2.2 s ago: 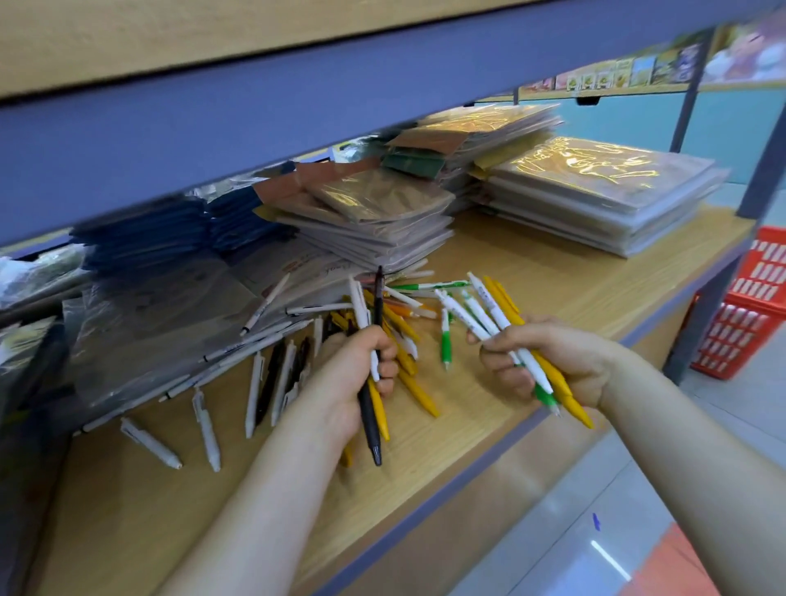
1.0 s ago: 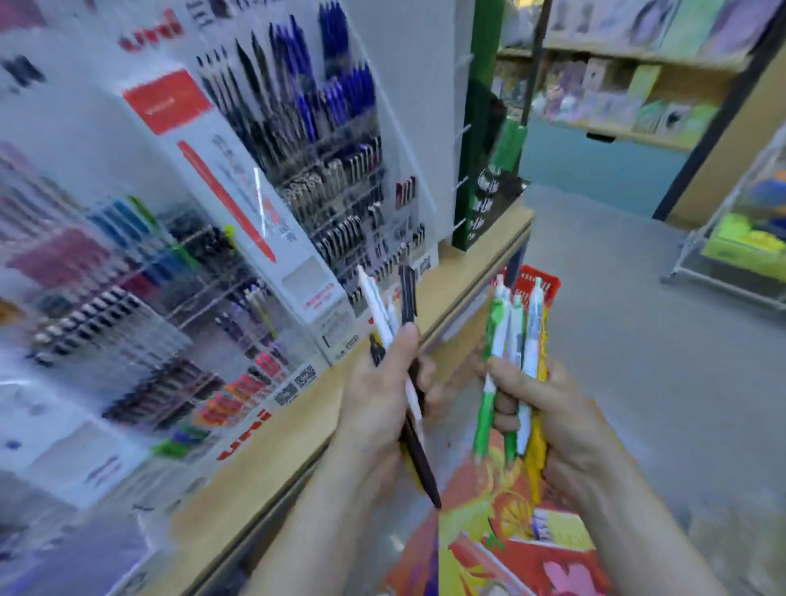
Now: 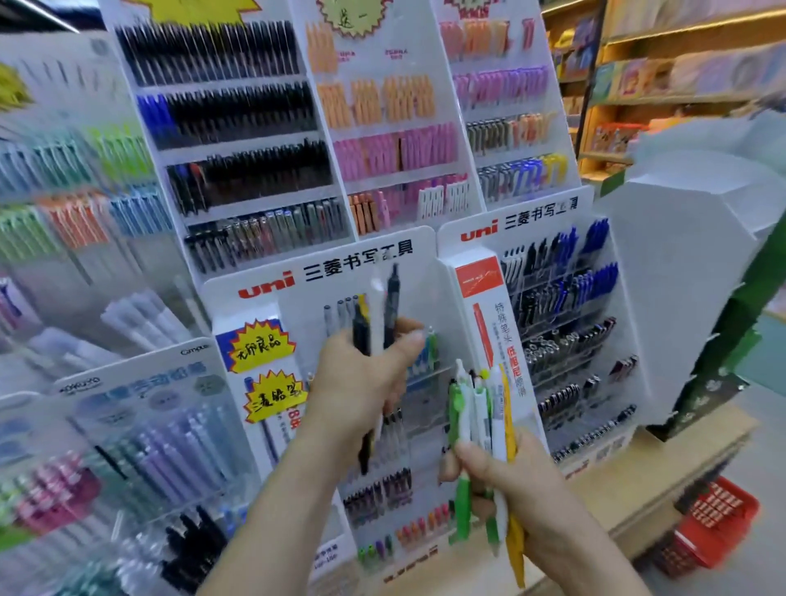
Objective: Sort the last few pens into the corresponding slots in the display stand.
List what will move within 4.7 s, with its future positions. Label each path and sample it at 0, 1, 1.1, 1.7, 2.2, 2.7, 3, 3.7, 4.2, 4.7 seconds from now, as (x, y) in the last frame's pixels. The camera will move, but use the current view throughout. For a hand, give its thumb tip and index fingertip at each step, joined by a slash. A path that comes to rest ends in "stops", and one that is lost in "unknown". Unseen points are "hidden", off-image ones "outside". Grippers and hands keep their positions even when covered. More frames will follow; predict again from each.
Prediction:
bunch of black, white and yellow pens: (373, 344) (414, 231) (426, 255) (439, 299) (445, 306) (441, 277) (457, 293) (407, 282) (393, 263) (438, 288)
bunch of white, yellow and green pens: (489, 461) (551, 317) (542, 323) (526, 338) (520, 339) (513, 335) (487, 327) (511, 338) (522, 321) (526, 329)
green and white pen: (462, 455) (452, 268) (451, 287) (452, 334) (448, 346) (449, 337) stops
green and white pen: (486, 467) (543, 324) (535, 331) (520, 346) (513, 350) (507, 348) (497, 345) (474, 338) (457, 291) (452, 320)
left hand: (415, 335)/(417, 332) (444, 247)/(429, 245) (449, 265)/(430, 267) (454, 313)/(442, 316) (451, 325)/(432, 324) (475, 283)/(460, 284) (467, 308)/(465, 308) (443, 298)/(430, 290) (433, 269)/(426, 264) (453, 302)/(451, 290)
right hand: (442, 454)/(448, 456) (522, 300)/(518, 322) (513, 306)/(513, 325) (505, 307)/(488, 330) (494, 323)/(479, 328) (481, 327)/(487, 337) (469, 342)/(471, 342) (479, 332)/(484, 348) (500, 318)/(494, 330) (501, 322)/(502, 333)

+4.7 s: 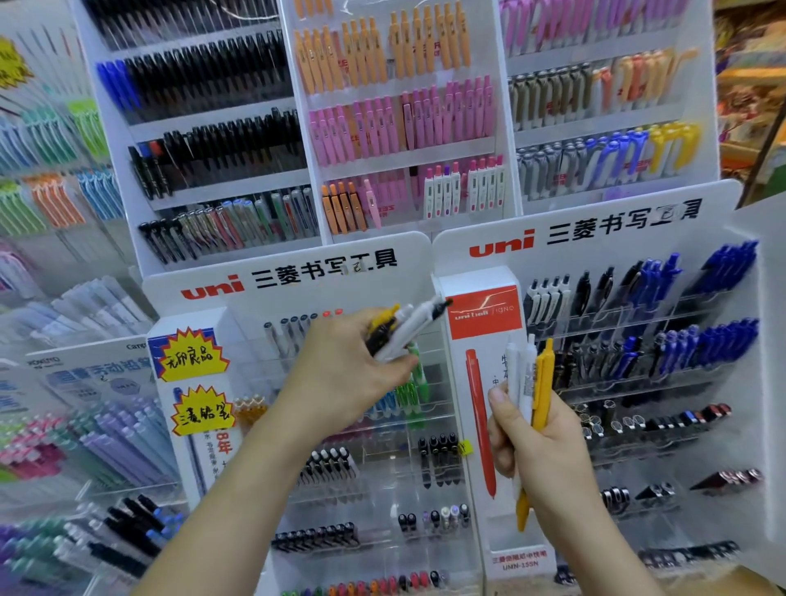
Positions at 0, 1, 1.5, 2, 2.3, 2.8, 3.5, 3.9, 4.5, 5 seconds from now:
bunch of black, white and yellow pens: (395, 329) (371, 327) (348, 374) (228, 416) (156, 470) (116, 538) (163, 539) (202, 503) (42, 483) outside
bunch of white, yellow and green pens: (528, 412) (506, 435) (465, 448) (355, 478) (263, 512) (216, 485) (313, 418) (308, 441) (176, 453) outside
white pen: hidden (479, 397) (426, 413) (309, 445) (253, 461) hidden hidden hidden (164, 462) outside
black pen: hidden (393, 308) (363, 341) (243, 374) (178, 426) (152, 523) (300, 526) (299, 544) outside outside
left hand: (415, 353)/(414, 335) (419, 336)/(406, 346) (410, 363)/(397, 352) (286, 391)/(287, 388) (209, 430)/(219, 445) (154, 498)/(188, 506) (200, 459)/(239, 450) (231, 423)/(248, 424) (141, 457)/(107, 451) outside
right hand: (492, 390)/(490, 407) (472, 424)/(443, 404) (422, 428)/(405, 436) (316, 453)/(321, 469) (224, 483)/(246, 505) (180, 455)/(188, 460) (285, 380)/(274, 380) (277, 401)/(284, 403) (166, 470)/(179, 431) outside

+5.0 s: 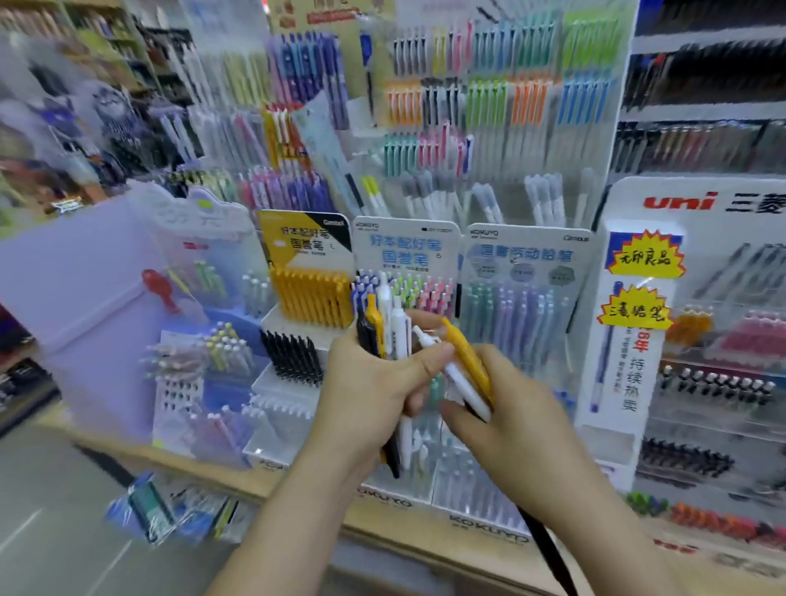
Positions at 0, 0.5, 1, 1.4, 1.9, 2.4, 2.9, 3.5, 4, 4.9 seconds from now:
bunch of black, white and yellow pens: (386, 350) (210, 302) (224, 295) (211, 309) (235, 367) (258, 389) (271, 407) (269, 407) (225, 401) (211, 354)
bunch of white, yellow and green pens: (470, 375) (376, 380) (345, 335) (309, 377) (327, 446) (317, 458) (292, 454) (271, 440) (253, 412) (262, 398)
white pen: (454, 372) (289, 315) (284, 312) (260, 342) (233, 383) (253, 406) hidden hidden hidden hidden
black pen: (540, 535) (384, 445) (330, 399) (270, 439) (273, 500) (258, 505) (237, 494) (219, 475) (205, 450) (225, 393)
white pen: hidden (357, 338) (336, 314) (308, 359) (338, 419) (329, 431) (309, 425) (288, 413) (273, 384) (270, 378)
left hand: (465, 345)/(452, 334) (259, 284)/(259, 279) (270, 289)/(263, 284) (241, 319)/(235, 312) (245, 382)/(228, 376) (263, 404)/(247, 393) (269, 414)/(263, 407) (268, 412)/(266, 405) (218, 443)/(240, 401) (233, 372)/(236, 361)
right hand: (448, 391)/(458, 360) (342, 367)/(341, 379) (319, 333)/(320, 341) (287, 373)/(291, 378) (324, 421)/(315, 428) (314, 433)/(304, 443) (298, 424)/(285, 442) (291, 404)/(277, 416) (273, 383)/(262, 388) (240, 389)/(255, 383)

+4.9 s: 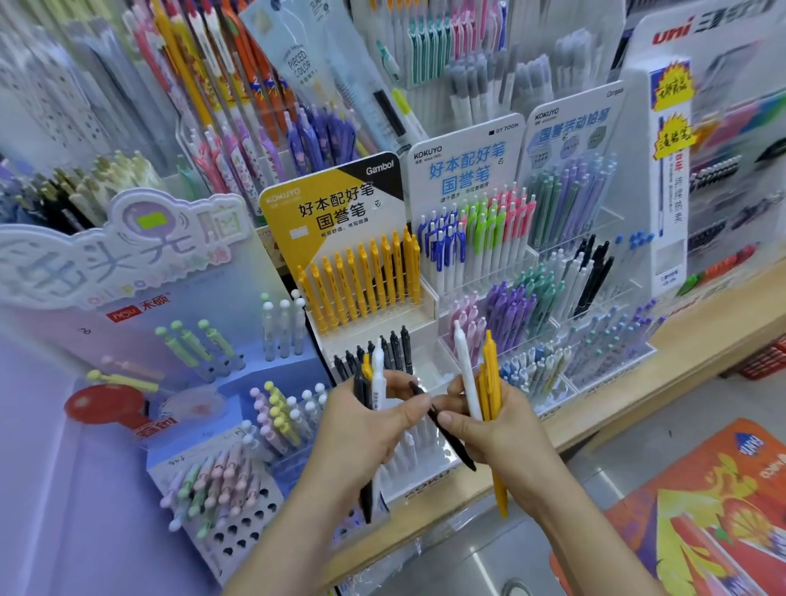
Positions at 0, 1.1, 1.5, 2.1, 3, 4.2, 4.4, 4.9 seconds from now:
bunch of black, white and yellow pens: (368, 406) (415, 299) (427, 313) (425, 302) (337, 301) (413, 423) (415, 419) (422, 419)
bunch of white, yellow and green pens: (484, 399) (522, 337) (527, 338) (525, 346) (514, 363) (544, 410) (533, 410) (510, 411)
black pen: (445, 428) (418, 333) (419, 347) stops
white pen: (468, 375) (503, 310) (504, 313) (496, 315) (421, 315) (424, 432) (425, 430) hidden
yellow pen: hidden hidden hidden hidden hidden (538, 424) (525, 422) (496, 421)
yellow pen: hidden hidden hidden hidden hidden (553, 398) (543, 401) (524, 405)
left hand: (428, 400)/(414, 387) (425, 312)/(411, 304) (425, 323)/(416, 309) (438, 315)/(422, 308) (391, 299)/(384, 288) (424, 423)/(412, 430) (421, 421)/(413, 423) (422, 421)/(413, 416)
right hand: (438, 415)/(449, 394) (500, 325)/(481, 316) (500, 318)/(488, 316) (506, 325)/(480, 323) (482, 340)/(464, 343) (525, 377)/(500, 374) (515, 376)/(493, 373) (497, 381)/(476, 378)

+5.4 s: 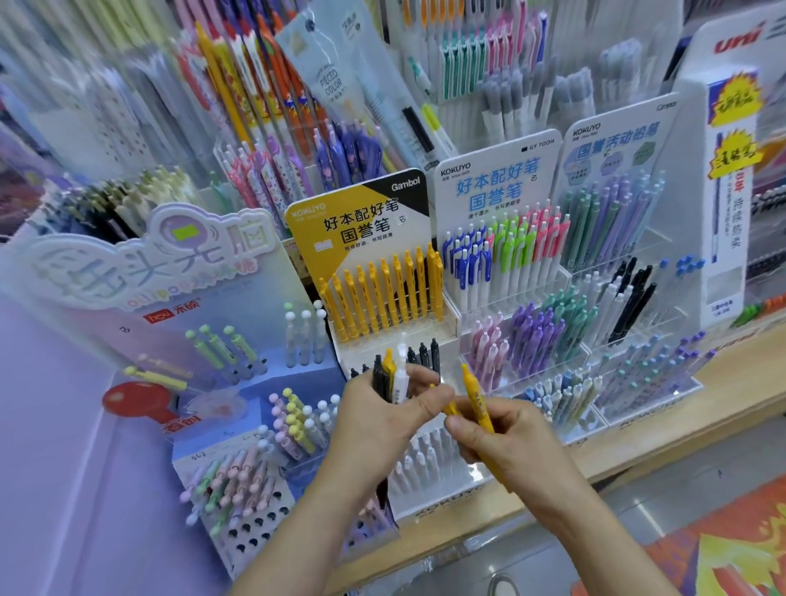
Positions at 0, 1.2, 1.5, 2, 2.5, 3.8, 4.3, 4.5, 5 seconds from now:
bunch of black, white and yellow pens: (388, 387) (392, 253) (414, 249) (430, 251) (407, 265) (403, 261) (412, 260) (409, 260) (391, 299)
yellow pen: (451, 409) (421, 284) (426, 286) (430, 290) hidden hidden hidden hidden hidden
yellow pen: (479, 406) (530, 352) (525, 347) (525, 338) (513, 326) (431, 270) (428, 279) (429, 277) hidden
left hand: (447, 386)/(435, 385) (415, 257)/(398, 240) (429, 258)/(412, 251) (435, 255)/(419, 254) (455, 265)/(446, 261) (422, 266)/(411, 268) (423, 265)/(410, 264) (423, 269)/(414, 267) (405, 240)/(417, 262)
right hand: (450, 419)/(443, 421) (516, 343)/(491, 338) (509, 338)/(494, 349) (509, 333)/(492, 316) (510, 331)/(485, 331) (494, 355)/(477, 351) (457, 339)/(442, 330) (451, 282)/(443, 260) (405, 299)/(394, 267)

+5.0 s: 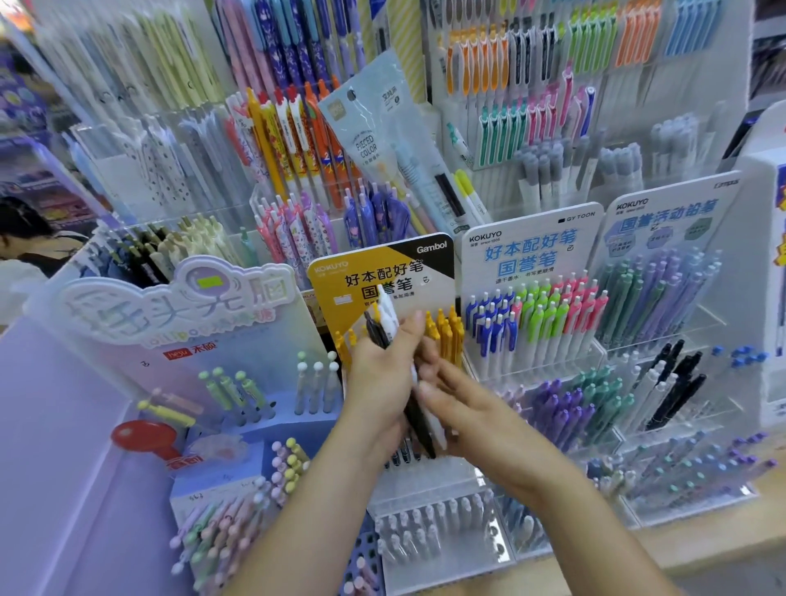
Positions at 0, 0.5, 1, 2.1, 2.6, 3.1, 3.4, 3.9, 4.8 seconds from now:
bunch of black, white and yellow pens: (402, 375) (433, 367) (460, 413) (573, 510) (558, 514) (557, 501) (525, 487) (541, 444) (524, 440)
white pen: hidden (433, 370) (453, 401) (443, 537) (449, 541) hidden hidden hidden hidden
yellow pen: hidden hidden hidden (560, 506) (527, 526) (505, 510) (465, 490) (399, 348) (420, 354)
left hand: (423, 312)/(433, 339) (463, 326)/(469, 367) (448, 372)/(434, 350) (456, 526)/(454, 513) (454, 523)/(456, 521) (459, 472)/(465, 472) (469, 476)/(462, 451) (394, 332)/(389, 311) (419, 325)/(420, 319)
right hand: (415, 379)/(408, 340) (411, 409)/(421, 414) (453, 419)/(461, 438) (552, 536)/(564, 563) (535, 527)/(527, 532) (513, 538)/(505, 521) (480, 531)/(469, 507) (513, 467)/(490, 474) (505, 461)/(478, 464)

